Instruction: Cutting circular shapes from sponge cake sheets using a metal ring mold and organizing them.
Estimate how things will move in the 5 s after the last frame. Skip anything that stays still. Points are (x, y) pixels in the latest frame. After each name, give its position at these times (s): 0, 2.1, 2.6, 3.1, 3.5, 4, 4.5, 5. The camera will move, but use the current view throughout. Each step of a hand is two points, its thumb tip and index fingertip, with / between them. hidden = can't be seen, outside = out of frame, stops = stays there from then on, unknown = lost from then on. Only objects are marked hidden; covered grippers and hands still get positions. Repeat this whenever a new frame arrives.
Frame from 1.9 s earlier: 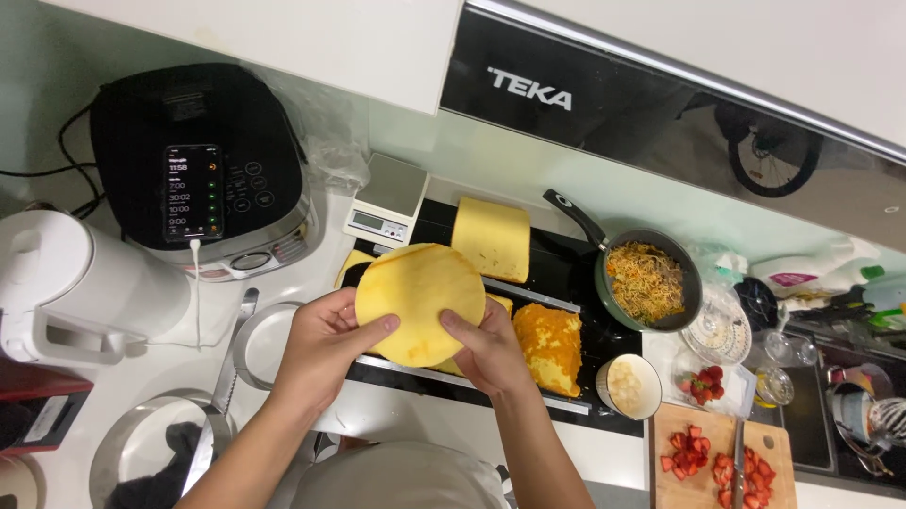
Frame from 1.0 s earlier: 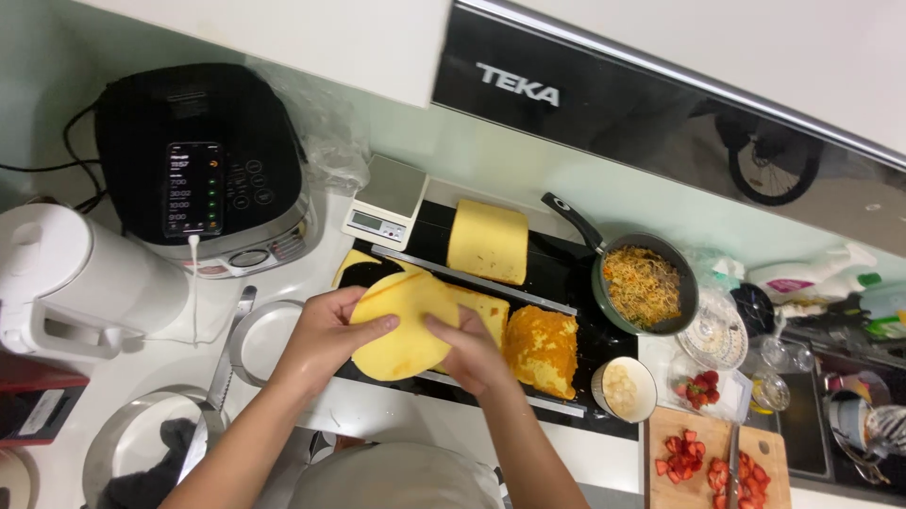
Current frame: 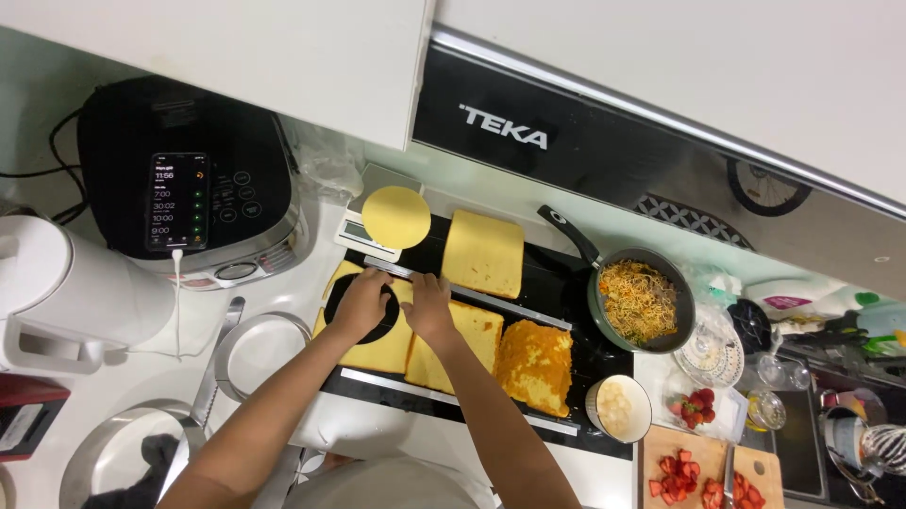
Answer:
long serrated bread knife: (211, 379) (211, 379) (211, 379) (211, 379) (211, 379) (211, 379) (160, 464) (166, 460)
black cloth: (142, 476) (142, 476) (142, 476) (142, 476) (142, 476) outside outside outside
large metal ring mold: (139, 461) (139, 461) (139, 461) (139, 461) (139, 461) (97, 489) (79, 452) (79, 452)
left hand: (386, 295)/(389, 285) (473, 390)/(472, 395) (483, 398)/(483, 401) (412, 433)/(413, 434) outside outside outside outside

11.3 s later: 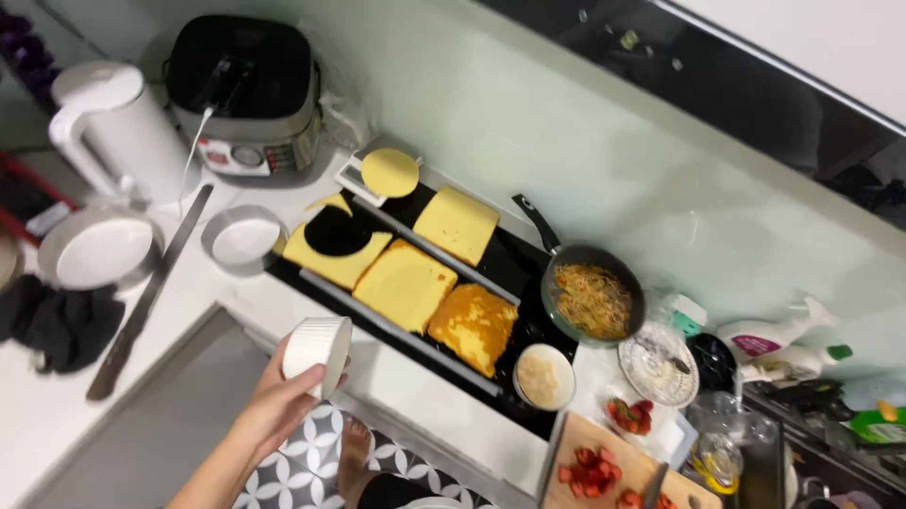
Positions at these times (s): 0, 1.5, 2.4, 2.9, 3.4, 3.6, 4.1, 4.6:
small white ribbed bowl: (317, 355) (401, 247) (399, 237) (401, 240) (376, 214) (392, 209) (336, 235) (317, 262)
left hand: (320, 362)/(319, 330) (384, 271)/(391, 212) (400, 266)/(416, 221) (409, 258)/(417, 226) (383, 201)/(378, 194) (400, 221)/(395, 185) (346, 229)/(335, 209) (326, 249)/(322, 239)
right hand: (871, 274)/(858, 267) (416, 273)/(425, 266) (423, 276)/(436, 255) (427, 282)/(435, 273) (426, 233)/(408, 240) (426, 223)/(391, 215) (398, 164)/(398, 162) (392, 163)/(404, 154)

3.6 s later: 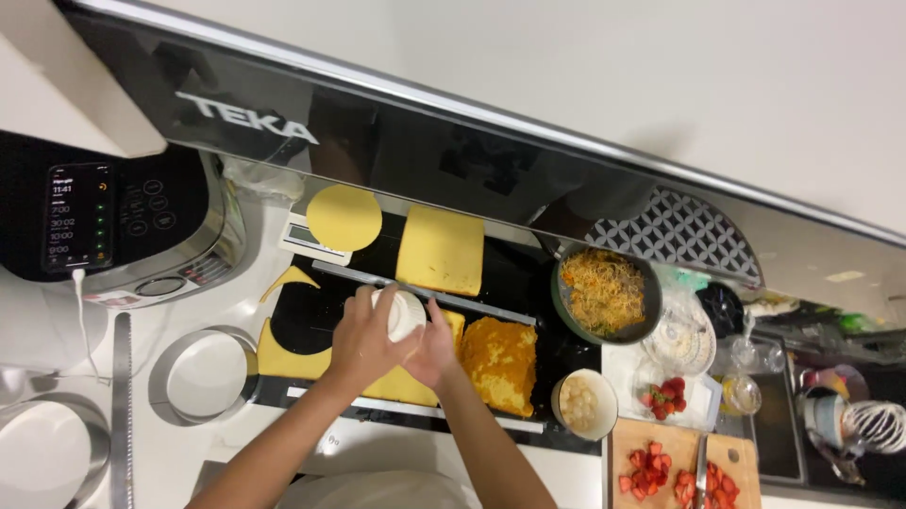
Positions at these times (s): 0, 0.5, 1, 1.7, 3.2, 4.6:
small white ribbed bowl: (399, 314) (337, 365) (321, 395) (302, 331) (301, 304) (301, 304)
square sponge cake sheet: (406, 370) (406, 370) (406, 370) (406, 370) (410, 367) (518, 385)
left hand: (417, 330)/(393, 285) (353, 359)/(323, 330) (333, 384)/(313, 358) (318, 354)/(292, 306) (375, 396)/(364, 368) (412, 273)/(402, 262)
right hand: (432, 300)/(387, 302) (365, 224)/(361, 217) (349, 214)/(359, 196) (408, 274)/(414, 273) (429, 366)/(436, 354) (487, 289)/(503, 275)

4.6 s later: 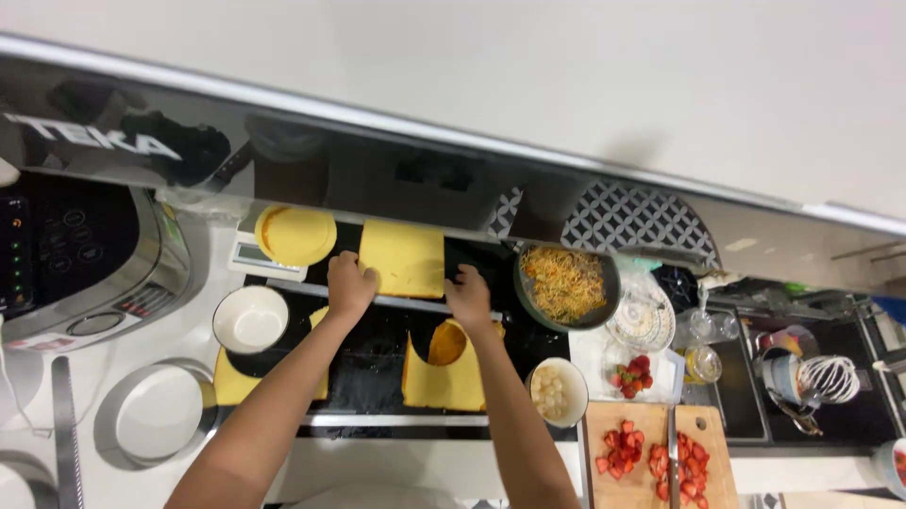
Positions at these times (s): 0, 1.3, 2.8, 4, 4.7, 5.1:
small white ribbed bowl: (251, 320) (251, 320) (340, 320) (376, 333) stops
square sponge cake sheet: (403, 259) (369, 356) (390, 369) stops
left hand: (370, 273)/(359, 264) (315, 333)/(357, 331) (314, 334)/(319, 339) (383, 371)/(351, 308) (372, 362)/(351, 322) (374, 364)/(352, 318)
right hand: (448, 281)/(463, 265) (435, 387)/(436, 373) (444, 355)/(444, 323) (403, 339)/(403, 323) (413, 337)/(411, 328) (414, 338)/(407, 327)

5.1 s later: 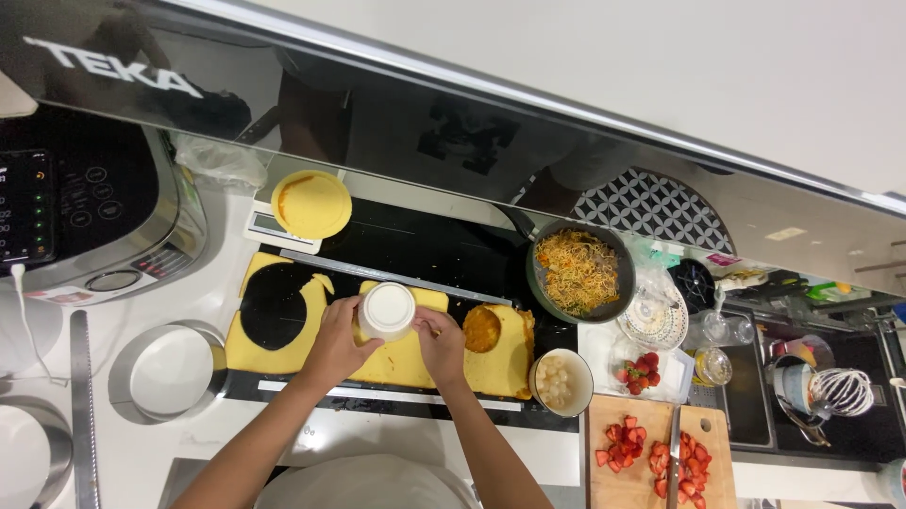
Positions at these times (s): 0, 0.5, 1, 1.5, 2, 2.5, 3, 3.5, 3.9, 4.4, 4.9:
small round sponge cake disc: hidden hidden hidden hidden (366, 310) (430, 250) stops
small white ribbed bowl: (386, 311) (394, 306) (384, 318) (383, 305) (310, 274) (277, 286) stops
long serrated bread knife: (82, 411) (82, 411) (82, 411) (82, 411) (82, 411) (82, 411) (82, 411) (80, 458) (177, 454) (289, 449) (331, 463)
left hand: (381, 343)/(362, 296) (416, 320)/(407, 289) (411, 323)/(401, 292) (400, 292)/(380, 269) (309, 262)/(299, 257) (275, 281)/(230, 255) (276, 328)/(233, 312) outside unknown
right hand: (422, 321)/(416, 310) (434, 325)/(432, 311) (440, 320)/(439, 313) (431, 288)/(389, 298) (385, 298)/(376, 299) (438, 250)/(462, 232) (420, 383)/(436, 334) (411, 388)/(425, 334) (395, 393)/(424, 327) (381, 386)/(420, 329) (425, 324)/(435, 307)

